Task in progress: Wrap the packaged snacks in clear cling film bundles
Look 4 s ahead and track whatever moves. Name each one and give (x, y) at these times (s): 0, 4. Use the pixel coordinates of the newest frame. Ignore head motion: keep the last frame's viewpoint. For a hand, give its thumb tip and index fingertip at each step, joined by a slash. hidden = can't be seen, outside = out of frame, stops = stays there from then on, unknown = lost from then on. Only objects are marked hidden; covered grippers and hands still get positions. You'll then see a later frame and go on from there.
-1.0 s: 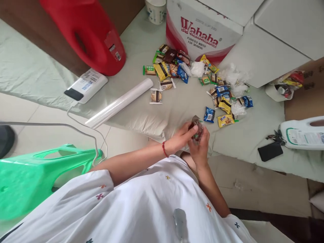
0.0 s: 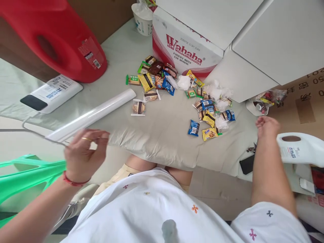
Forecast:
cling film roll: (93, 115) (168, 138)
left hand: (109, 135)/(108, 137) (176, 148)/(165, 144)

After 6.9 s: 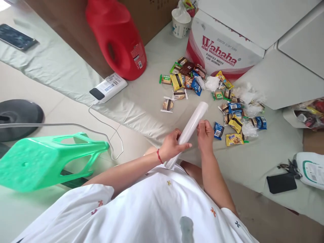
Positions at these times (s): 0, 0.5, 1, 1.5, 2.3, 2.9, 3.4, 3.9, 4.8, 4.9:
cling film roll: (187, 134) (186, 134) (189, 135) (194, 134) (186, 131) (187, 138) (171, 131) (165, 132) (99, 104) (118, 111)
clear cling film sheet: hidden hidden hidden hidden (212, 134) (229, 146) (208, 141) (196, 142) (202, 142) (204, 140)
left hand: (192, 144)/(180, 139) (191, 144)/(180, 139) (194, 143)/(183, 139) (199, 138)/(193, 136) (188, 132)/(193, 131) (198, 141)/(191, 132) (179, 133)/(172, 126) (173, 130)/(168, 127) (114, 98)/(110, 102) (127, 99)/(123, 104)
right hand: (203, 120)/(201, 129) (203, 116)/(201, 126) (203, 120)/(198, 129) (210, 124)/(199, 129) (232, 129)/(229, 131) (282, 143)/(279, 144) (247, 145)/(247, 148) (245, 134)/(245, 126) (187, 133)/(191, 121) (187, 133)/(191, 121)

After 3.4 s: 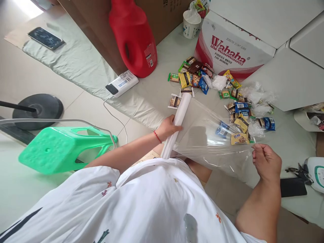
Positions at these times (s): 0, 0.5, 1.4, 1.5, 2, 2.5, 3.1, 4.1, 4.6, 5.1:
cling film roll: (177, 126) (171, 126) (116, 97) (132, 104) (152, 97) (158, 103) stops
clear cling film sheet: (213, 138) (200, 139) (206, 139) (208, 137) (209, 138) (205, 138) (209, 130) (203, 135) (199, 141) (199, 138)
left hand: (184, 129)/(178, 122) (179, 125)/(174, 123) (127, 92)/(123, 96) (139, 94)/(134, 98) (161, 97)/(154, 93) (208, 124)/(204, 117) (194, 105)/(194, 106) (193, 102)/(194, 105) (201, 124)/(199, 124) (199, 127)/(201, 117)
right hand: (252, 144)/(252, 148) (250, 132)/(250, 125) (192, 130)/(196, 119) (192, 130)/(196, 119) (192, 129)/(195, 119) (190, 130)/(192, 121) (208, 123)/(204, 116) (190, 152)/(177, 140) (188, 148)/(179, 137) (184, 158)/(176, 152)

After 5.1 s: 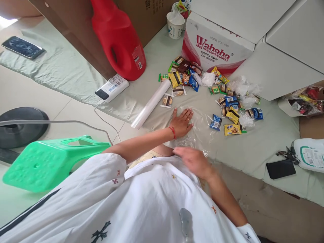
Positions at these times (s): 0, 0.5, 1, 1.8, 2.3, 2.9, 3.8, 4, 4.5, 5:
clear cling film sheet: (195, 134) (196, 134) (192, 133) (193, 131) (193, 131) (193, 133) (190, 134) (190, 134) (190, 135) (184, 134)
blue and yellow snack packet pair: (232, 110) (232, 110) (232, 110) (232, 110) (232, 110) (232, 110) (232, 110) (233, 114) (210, 131) (192, 127)
left hand: (194, 124)/(194, 114) (190, 125)/(192, 114) (187, 124)/(188, 112) (184, 123)/(188, 110) stops
right hand: (183, 154)/(174, 150) (220, 122)/(220, 125) (245, 124)/(244, 125) (307, 103)/(286, 96) unknown

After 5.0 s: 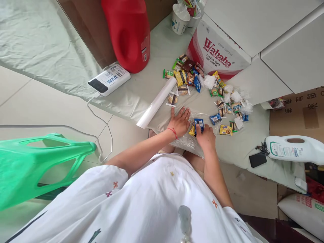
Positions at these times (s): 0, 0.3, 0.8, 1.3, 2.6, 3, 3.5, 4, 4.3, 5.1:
clear cling film sheet: (188, 133) (189, 133) (198, 134) (197, 135) (192, 133) (196, 131) (202, 134) (198, 134) stops
blue and yellow snack packet pair: (197, 126) (197, 128) (197, 129) (197, 129) (197, 129) (197, 129) (197, 131) (200, 134) (199, 133) (204, 134)
blue snack packet: (215, 119) (215, 119) (213, 118) (243, 116) (211, 125) (198, 130) (197, 129) (199, 131) (200, 130) (201, 132)
left hand: (190, 121)/(191, 111) (190, 121)/(192, 112) (190, 121)/(192, 112) (190, 121)/(191, 112) (183, 122)/(180, 122) (182, 115)/(180, 118) (199, 120)/(197, 124) (197, 130)/(201, 127) (197, 129)/(201, 127) (197, 131)/(201, 131)
right hand: (197, 125)/(202, 125) (198, 126)/(204, 126) (216, 112)/(219, 118) (243, 114)/(242, 111) (212, 131)/(211, 125) (200, 137)/(202, 128) (200, 138)/(202, 128) (200, 139)/(204, 128) (199, 143)/(200, 133) (214, 138)/(213, 140)

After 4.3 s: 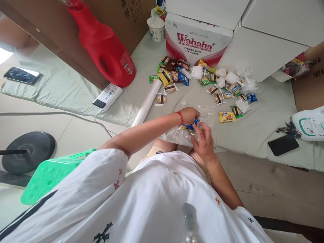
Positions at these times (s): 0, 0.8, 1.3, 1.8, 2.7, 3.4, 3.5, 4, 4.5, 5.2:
clear cling film sheet: (193, 127) (196, 127) (195, 129) (185, 126) (188, 119) (189, 118) (191, 121) (192, 124) (192, 125) (194, 127)
blue and yellow snack packet pair: (190, 125) (195, 125) (193, 126) (184, 122) (186, 120) (188, 119) (189, 121) stops
blue snack packet: (195, 122) (197, 125) hidden hidden (190, 117) (193, 117) (195, 118) stops
left hand: (190, 121)/(196, 119) (191, 124)/(197, 122) (192, 123)/(196, 123) (188, 120)/(190, 116) (183, 108)/(182, 108) (193, 108)/(189, 107) (194, 115)/(194, 112) (193, 122)/(196, 121) (192, 125)/(199, 124) (192, 123)/(199, 122)
right hand: (191, 135)/(191, 125) (212, 127)/(214, 130) (196, 123)/(196, 126) (187, 118)/(187, 116) (188, 125)/(186, 120) (187, 126)/(183, 120) (186, 125)/(183, 119) (191, 134)/(189, 126) (197, 138)/(198, 131) (198, 137)/(194, 139)

